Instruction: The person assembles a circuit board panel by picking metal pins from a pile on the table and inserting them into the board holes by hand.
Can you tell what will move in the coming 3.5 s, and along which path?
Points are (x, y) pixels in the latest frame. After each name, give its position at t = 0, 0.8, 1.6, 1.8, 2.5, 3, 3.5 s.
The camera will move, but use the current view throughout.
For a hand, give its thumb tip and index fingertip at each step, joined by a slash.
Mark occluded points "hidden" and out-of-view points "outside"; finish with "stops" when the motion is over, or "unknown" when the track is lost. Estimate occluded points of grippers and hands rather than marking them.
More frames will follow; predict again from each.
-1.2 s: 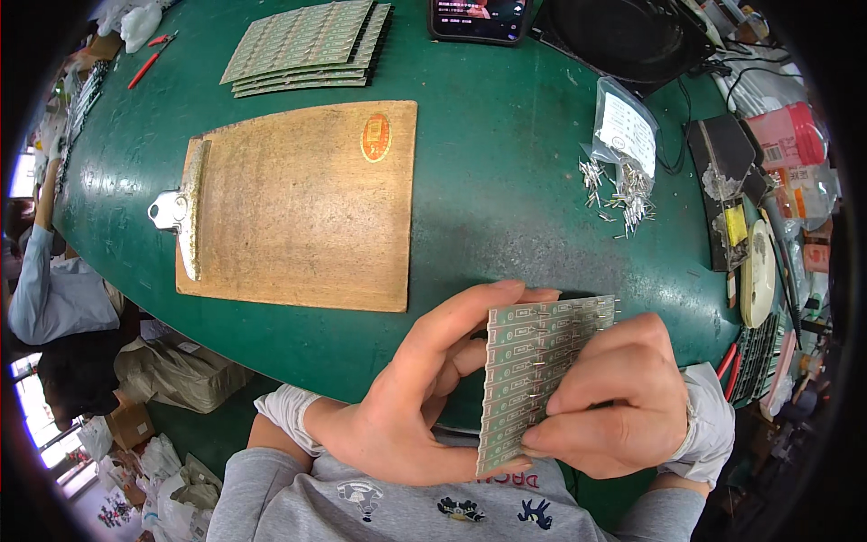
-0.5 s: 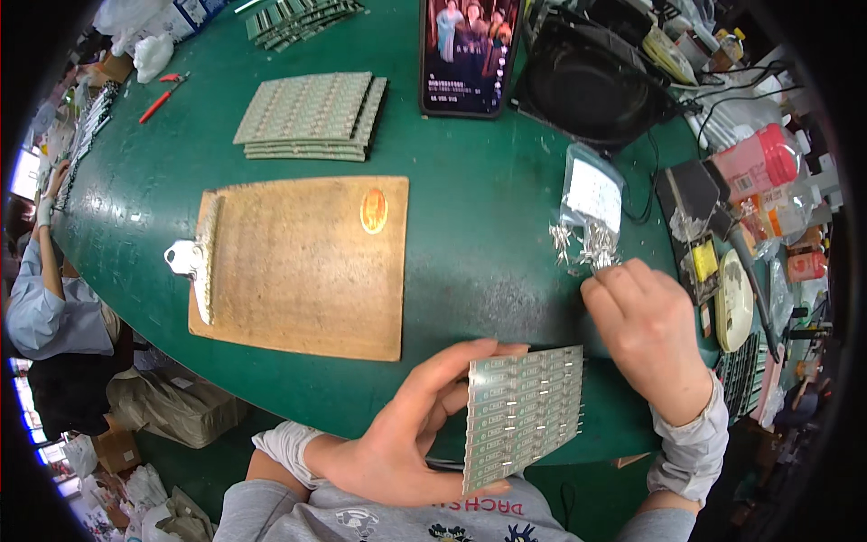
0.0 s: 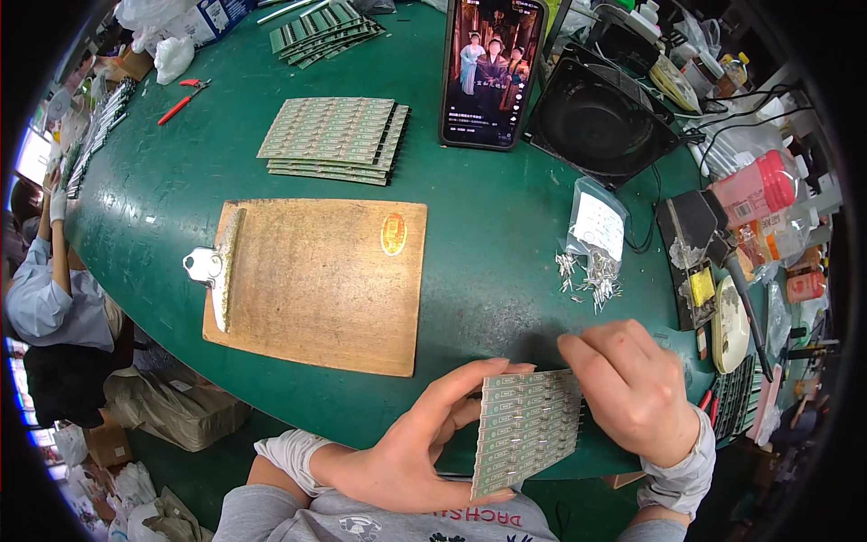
green circuit board panel: (526, 427) (514, 426) hidden hidden (516, 428) (501, 423) (397, 456)
small metal pin: (564, 335) (514, 484) (513, 485) (514, 485) (508, 493) hidden hidden
right hand: (588, 377)/(576, 343) (522, 486)/(524, 469) (528, 484)/(522, 470) (528, 485)/(522, 472) (537, 486)/(519, 478) (530, 489)/(501, 488) (404, 264)/(406, 200)

